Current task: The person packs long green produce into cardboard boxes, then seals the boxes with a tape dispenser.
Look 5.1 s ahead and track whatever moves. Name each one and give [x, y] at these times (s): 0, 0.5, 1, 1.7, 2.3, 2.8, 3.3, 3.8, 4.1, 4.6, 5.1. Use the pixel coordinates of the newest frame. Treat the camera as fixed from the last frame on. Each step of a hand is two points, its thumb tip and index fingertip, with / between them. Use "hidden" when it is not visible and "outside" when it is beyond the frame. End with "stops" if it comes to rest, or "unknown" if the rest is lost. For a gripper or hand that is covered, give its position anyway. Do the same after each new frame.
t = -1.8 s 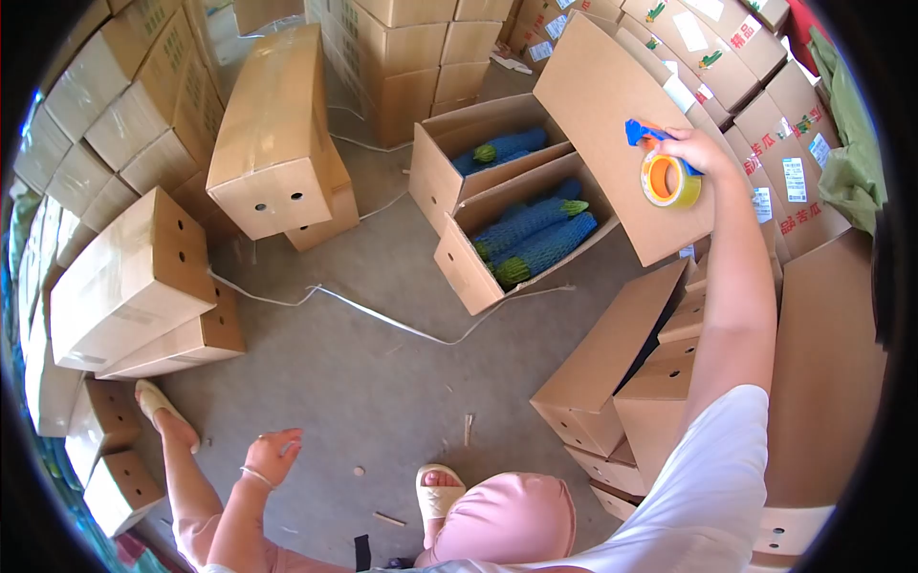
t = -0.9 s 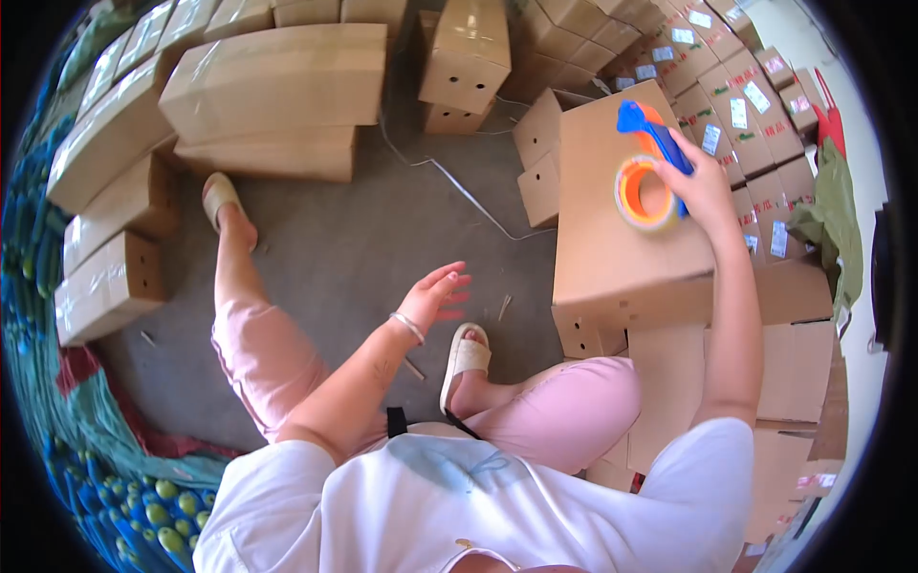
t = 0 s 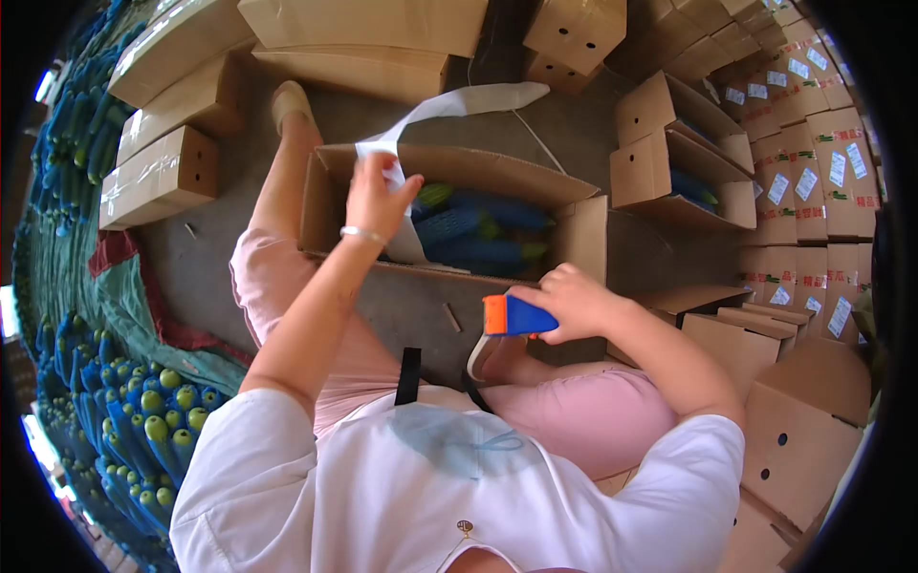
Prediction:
blue and orange tape dispenser: [516, 315] [581, 296] [583, 273] [630, 231] [524, 115] [537, 216] [442, 177] [454, 186] [439, 176] [464, 191] [493, 201]
long cardboard produce box: [453, 212] [453, 212] [453, 212] [453, 212] [451, 219] [467, 217] [485, 216] [476, 208] stops
white packing strip: [394, 150] [411, 155] [266, 140] [177, 313] stops
left hand: [415, 180]/[395, 156] [417, 218]/[452, 206] [132, 165]/[127, 169] [287, 198]/[273, 204] [374, 236]/[354, 196] [394, 185]/[375, 153] [403, 163]/[391, 155] [417, 166]/[430, 172] [411, 150]/[422, 166] [371, 168]/[370, 180] [418, 148]/[392, 155]
right hand: [546, 335]/[517, 289] [606, 329]/[593, 267] [606, 309]/[599, 241] [635, 258]/[644, 212] [537, 146]/[532, 93] [545, 239]/[546, 194] [466, 212]/[451, 161] [469, 218]/[461, 167] [458, 211]/[445, 160] [478, 222]/[465, 174] [509, 234]/[493, 190]

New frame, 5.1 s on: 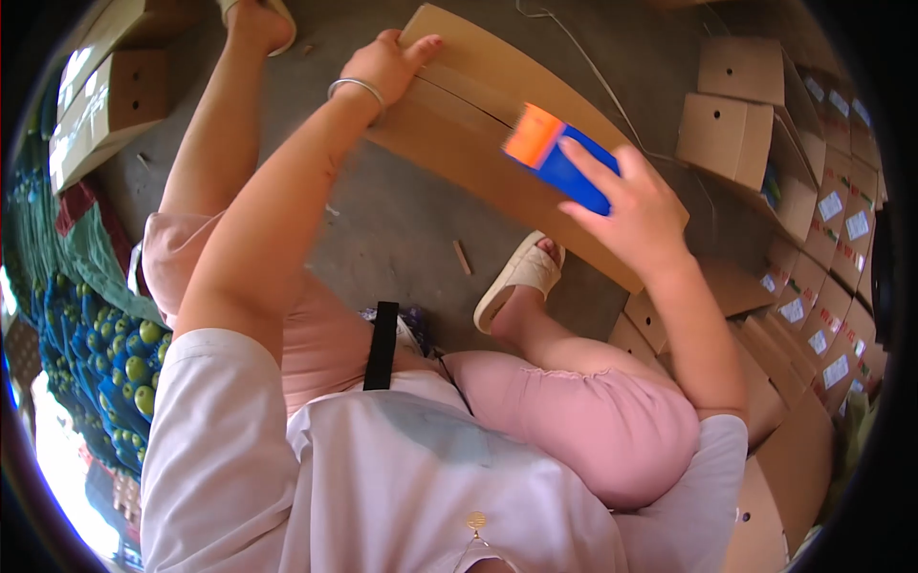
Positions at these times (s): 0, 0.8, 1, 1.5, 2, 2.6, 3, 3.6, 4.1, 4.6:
blue and orange tape dispenser: [561, 158] [683, 272] [680, 270] [624, 233] [590, 185] [706, 192] [686, 291] [664, 314] [649, 321] [637, 332]
long cardboard produce box: [519, 138] [567, 172] [564, 168] [500, 125] [543, 145] [560, 146] [584, 191] [612, 236] [612, 236] [542, 238]
left hand: [442, 41]/[397, 44] [457, 44]/outside [528, 86]/[542, 52] [559, 161]/[589, 117] [559, 163]/[592, 121] [334, 123]/[290, 90] [561, 177]/[575, 126] [645, 276]/[633, 258] [679, 189]/[666, 182] [606, 168]/[598, 161]
right hand: [572, 211]/[567, 144] [682, 296]/[690, 260] [676, 291]/[686, 257] [618, 255]/[640, 222] [595, 213]/[596, 200] [705, 191]/[725, 184] [677, 303]/[713, 288] [634, 335]/[689, 318] [623, 358]/[663, 325] [613, 367]/[651, 335]

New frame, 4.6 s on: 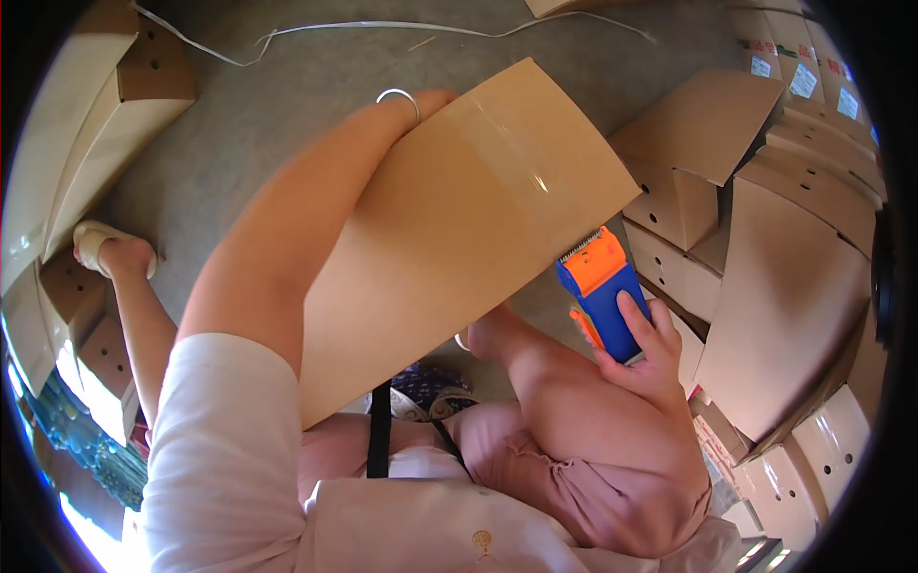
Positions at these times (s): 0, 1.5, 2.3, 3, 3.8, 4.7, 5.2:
blue and orange tape dispenser: [605, 294] [398, 6] [447, 109] [590, 260] [383, 512] [353, 474] [378, 441]
long cardboard produce box: [452, 236] [279, 147] [296, 74] [296, 164] [351, 344] [295, 425] [368, 296]
left hand: [461, 105]/[456, 102] [334, 133]/[304, 11] [273, 96]/outside [354, 187]/[399, 124] [370, 374]/[337, 339] [207, 304]/[202, 294] [289, 229]/[291, 222]
right hand: [599, 351]/[621, 295] [463, 129]/[499, 37] [456, 153]/[460, 105] [591, 271]/[596, 224] [425, 515]/[393, 539] [376, 491]/[358, 483] [391, 472]/[387, 443]

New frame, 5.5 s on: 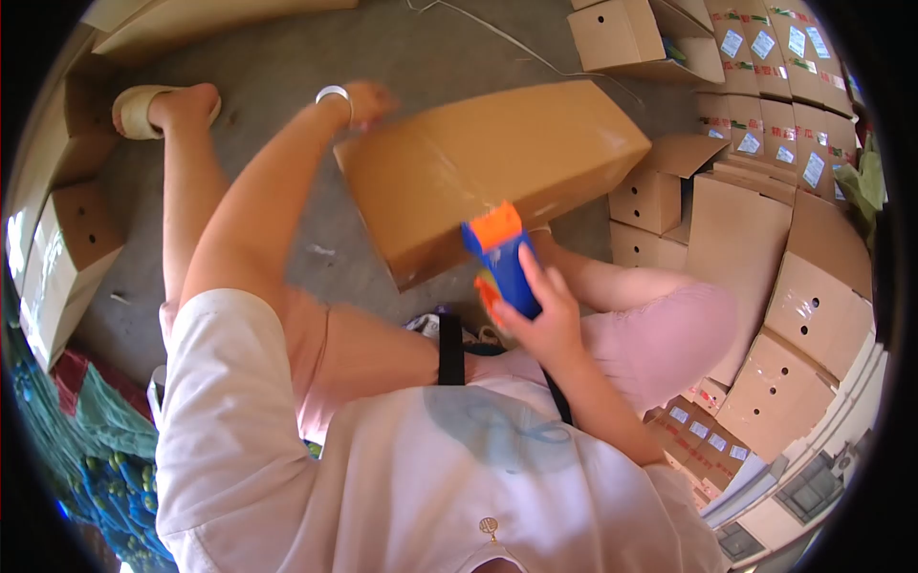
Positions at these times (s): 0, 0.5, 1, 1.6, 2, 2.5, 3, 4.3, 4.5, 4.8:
blue and orange tape dispenser: [502, 261] [442, 129] [444, 113] [428, 170] [428, 155] [650, 135] [614, 69] [647, 38] [639, 32] [596, 41]
long cardboard produce box: [491, 175] [489, 136] [489, 88] [461, 46] [478, 51] [496, 94] [493, 109] hidden hidden hidden
left hand: [394, 114]/[382, 122] [401, 209]/[387, 118] [376, 108]/[354, 43] [361, 89]/outside [350, 88]/outside [405, 190]/[404, 133] [334, 126]/[347, 141] unknown
right hand: [496, 309]/[522, 249] [430, 140]/[455, 101] [434, 149]/[464, 96] [423, 202]/[440, 161] [415, 149]/[419, 139] [673, 133]/[650, 101] [643, 65]/[624, 61] [652, 36]/[660, 23] [644, 27]/[643, 14] [599, 55]/[600, 26]

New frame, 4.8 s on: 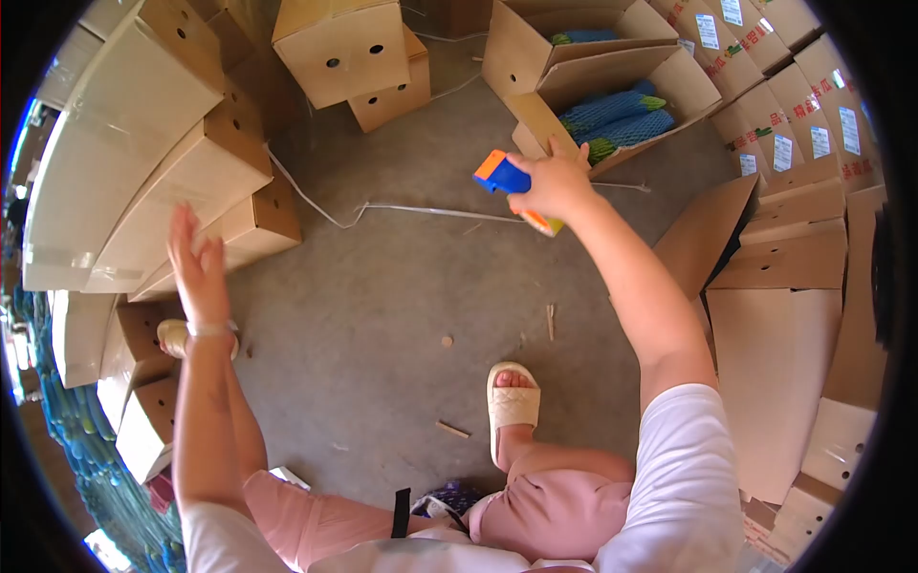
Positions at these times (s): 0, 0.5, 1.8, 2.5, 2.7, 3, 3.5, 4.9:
blue and orange tape dispenser: [514, 186] [538, 178] [493, 329] [444, 293] [439, 305] [284, 364] [299, 360] [547, 316]
long cardboard produce box: [610, 117] [619, 123] [398, 340] [376, 339] [375, 330] [360, 332] [314, 359] [386, 333]
left hand: [211, 239]/[182, 203] [340, 383]/[336, 358] [288, 398]/[270, 356] [246, 334]/[238, 323] [255, 324]/[245, 323] [249, 328]/[236, 317] [256, 349]/[270, 348] [318, 308]/[298, 274]
right hand: [520, 206]/[514, 159] [541, 205]/[549, 153] [533, 349]/[493, 310] [462, 308]/[440, 258] [466, 327]/[437, 275] [330, 385]/[274, 355] [345, 385]/[289, 351] [583, 335]/[548, 300]

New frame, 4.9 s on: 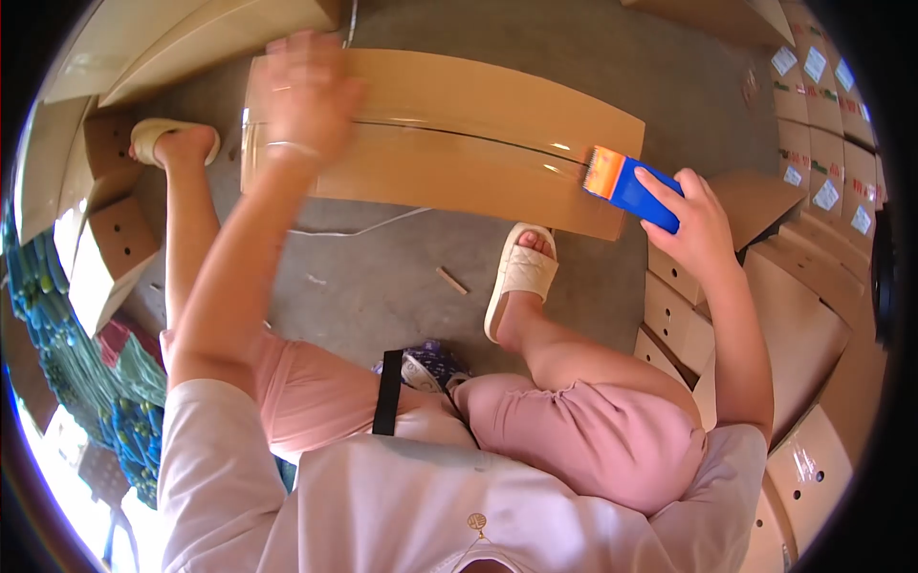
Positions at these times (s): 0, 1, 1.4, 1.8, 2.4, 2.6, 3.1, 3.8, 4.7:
blue and orange tape dispenser: [633, 189] [603, 172] [626, 184] [707, 124] [710, 243] [701, 295] [694, 246] [583, 292] [583, 249]
long cardboard produce box: [442, 140] [501, 149] [452, 151] [496, 163] [529, 222] [547, 233] [576, 219] [529, 223] [507, 176]
left hand: [353, 93]/[340, 48] [499, 115]/[498, 77] [216, 145]/[206, 147] [379, 229]/[367, 191] [613, 267]/[643, 236] [609, 287]/[649, 260] [540, 215]/[564, 143] [539, 273]/[577, 197] [543, 217]/[585, 146]
right hand: [657, 226]/[644, 173] [610, 191]/[595, 156] [629, 185]/[640, 161] [725, 132]/[739, 107] [715, 276]/[741, 239] [692, 325]/[728, 297] [707, 263]/[720, 249] [605, 259]/[594, 245] [613, 230]/[602, 212]

